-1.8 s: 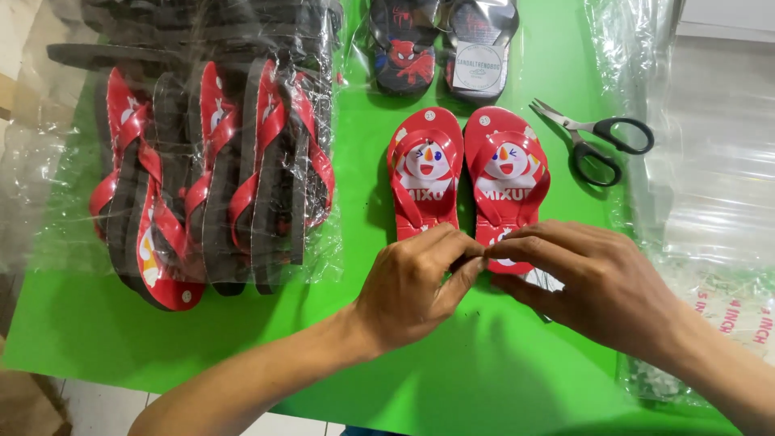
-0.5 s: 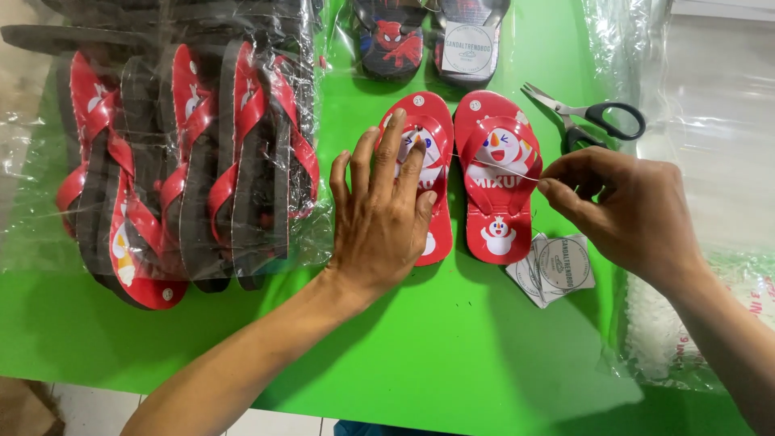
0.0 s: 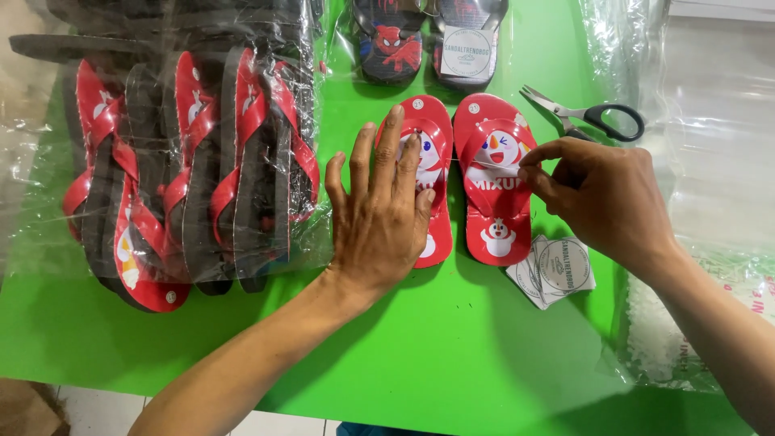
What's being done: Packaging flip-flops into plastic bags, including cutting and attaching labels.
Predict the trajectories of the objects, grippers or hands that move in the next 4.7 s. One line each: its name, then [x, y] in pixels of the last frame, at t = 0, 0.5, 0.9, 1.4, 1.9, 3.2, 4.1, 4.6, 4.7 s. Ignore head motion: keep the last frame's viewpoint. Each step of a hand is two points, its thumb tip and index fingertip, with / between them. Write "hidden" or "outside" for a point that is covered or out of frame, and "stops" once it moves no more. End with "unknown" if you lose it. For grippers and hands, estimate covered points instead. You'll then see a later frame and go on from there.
thin plastic loop fastener: [482, 167] [467, 167] [463, 163] [469, 169] [466, 188] [471, 183] [466, 192] stops
left hand: [429, 190]/[414, 137] [412, 168]/[411, 169] [441, 166]/[435, 167] [458, 174]/[463, 166] [461, 191]/[465, 177] [457, 188]/[464, 183] [453, 194]/[454, 195] stops
right hand: [532, 174]/[531, 164] [517, 172]/[517, 166] [485, 177]/[490, 164] [491, 183]/[479, 168] [492, 198]/[477, 187] [492, 188]/[480, 179] [485, 194]/[474, 188] [479, 195]/[472, 190] [477, 198]/[471, 191]

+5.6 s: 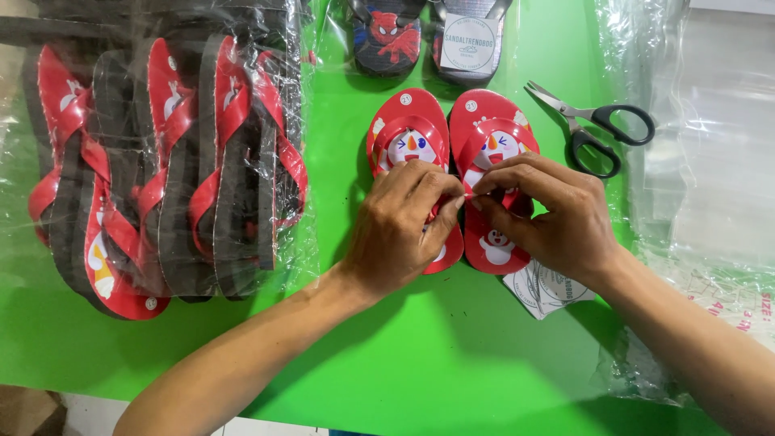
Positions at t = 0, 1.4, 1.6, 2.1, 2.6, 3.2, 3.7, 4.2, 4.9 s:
clear plastic bag with white header: [727, 127] [727, 127] [727, 127] [727, 127] [727, 127] [727, 127] [727, 127] [757, 136] outside
left hand: [457, 195]/[456, 194] [452, 197]/[460, 194] [458, 197]/[458, 194] [462, 196]/[462, 195] [464, 196]/[465, 192] [459, 204]/[462, 200] [508, 289]/[513, 205] [505, 269]/[514, 209] [518, 287]/[515, 217]
right hand: [481, 200]/[482, 191] [471, 198]/[464, 197] [479, 197]/[475, 191] [478, 198]/[475, 193] [484, 199]/[472, 192] [503, 181]/[488, 171] [676, 97]/[683, 84] outside outside

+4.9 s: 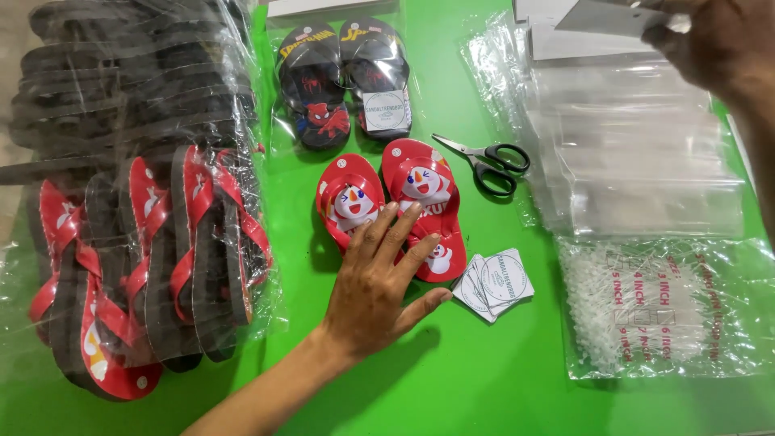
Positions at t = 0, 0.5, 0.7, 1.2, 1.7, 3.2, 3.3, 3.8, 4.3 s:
pair of red snowman flip-flops: [391, 211] [372, 234] [372, 234] [372, 234] [372, 234] [372, 234] [372, 234] [375, 235] [430, 225]
clear plastic bag with white header: [636, 103] [623, 97] [435, 115] [422, 80] [419, 167] [296, 114] [248, 109] [230, 102] [218, 108]
left hand: [452, 291]/[436, 235] [479, 245]/[445, 141] [515, 180]/[438, 50] [373, 78]/[392, 63] [513, 299]/[499, 265] [358, 107]/[355, 110] [346, 112]/[346, 117] [290, 101]/[296, 86] [317, 104]/[311, 86]
right hand: [642, 31]/[642, 25] [678, 3]/[668, 22] [467, 57]/[470, 57] [452, 99]/[461, 119] [323, 91]/[360, 26] [420, 203]/[396, 188] [432, 209]/[370, 192] [415, 209]/[382, 199] [476, 213]/[462, 190]

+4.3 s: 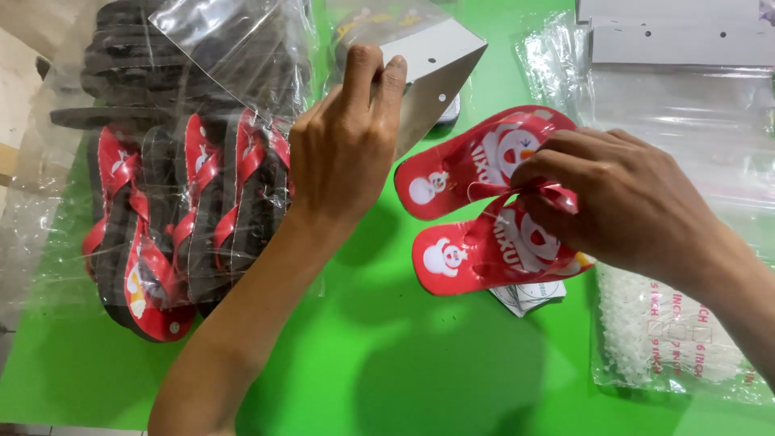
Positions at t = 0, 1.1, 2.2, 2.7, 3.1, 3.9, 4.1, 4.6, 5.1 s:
pair of red snowman flip-flops: [496, 202] [480, 184] [468, 181] [456, 183] [460, 166] [424, 167] [418, 166] [420, 155] [423, 154]
clear plastic bag with white header: [303, 67] [408, 116] [420, 129] [414, 136] [418, 128] [424, 151] [420, 153] [421, 141] [424, 144]
left hand: [389, 77]/[388, 57] [444, 168]/[461, 151] [459, 188]/[469, 178] [470, 194]/[453, 178] [467, 179]/[474, 167] [485, 183]/[493, 178] [488, 190]/[495, 179] [487, 192]/[497, 180] [483, 201]/[499, 186]
right hand: [528, 205]/[515, 181] [484, 194]/[472, 175] [474, 218]/[483, 218] [501, 232]/[508, 198] [510, 208]/[504, 191] [486, 230]/[493, 233] [472, 243]/[487, 242] [475, 229]/[488, 228] [479, 234]/[484, 242]

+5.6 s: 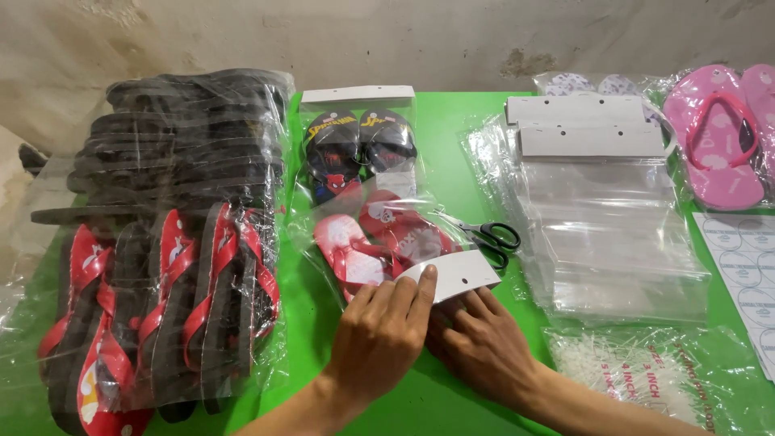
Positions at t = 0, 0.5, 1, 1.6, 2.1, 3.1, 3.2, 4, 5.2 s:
pair of red snowman flip-flops: [384, 248] [390, 256] [392, 261] [377, 249] [375, 246] [368, 252] [369, 252] [367, 244] [372, 244]
clear plastic bag with white header: [390, 242] [398, 250] [399, 261] [395, 273] [390, 267] [376, 270] [374, 270] [378, 264] [392, 265]
left hand: [416, 286]/[432, 265] [425, 295]/[441, 270] [437, 309]/[453, 282] [466, 337]/[473, 313] [445, 339]/[454, 309] [434, 344]/[449, 313] [433, 344]/[448, 315] [432, 338]/[441, 320] [397, 391]/[404, 334]
right hand: [427, 329]/[441, 328] [442, 313]/[444, 318] [403, 304]/[382, 276] [375, 279]/[367, 247] [409, 278]/[387, 257] [411, 301]/[404, 260] [427, 307]/[412, 267] [420, 332]/[394, 291] [518, 390]/[497, 366]

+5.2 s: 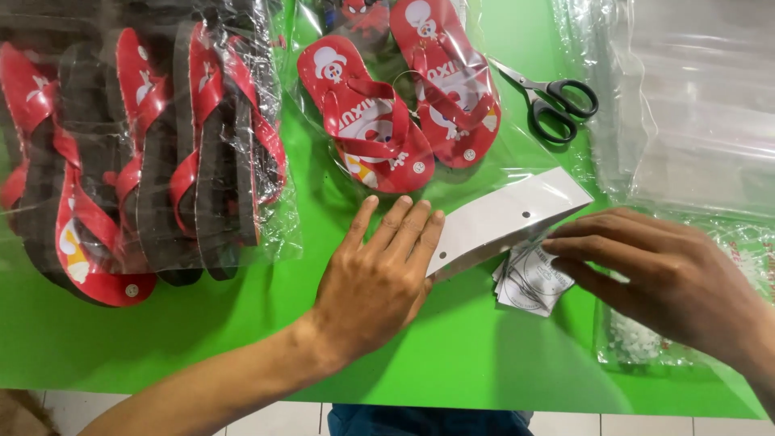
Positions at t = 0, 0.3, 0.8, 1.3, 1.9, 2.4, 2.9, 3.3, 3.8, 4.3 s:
white paper label with round logo: [540, 274] [547, 272] [552, 271] [552, 271] [550, 273] [549, 267] [546, 267] [547, 267] [570, 263] [564, 254]
left hand: [425, 275]/[439, 216] [438, 232]/[460, 201] [433, 220]/[455, 196] [423, 195]/[446, 181] [421, 202]/[447, 180] [428, 202]/[450, 182] [429, 205]/[450, 185] [433, 210]/[453, 187] [437, 207]/[455, 188] [443, 211]/[461, 187]
right hand: [565, 284]/[546, 258] [557, 303]/[543, 254] [521, 383]/[505, 359] outside/[437, 383] [545, 301]/[540, 259] [541, 293]/[554, 235] [557, 260]/[566, 252] [562, 258]/[555, 247] [585, 253]/[576, 234] [610, 258]/[587, 233]

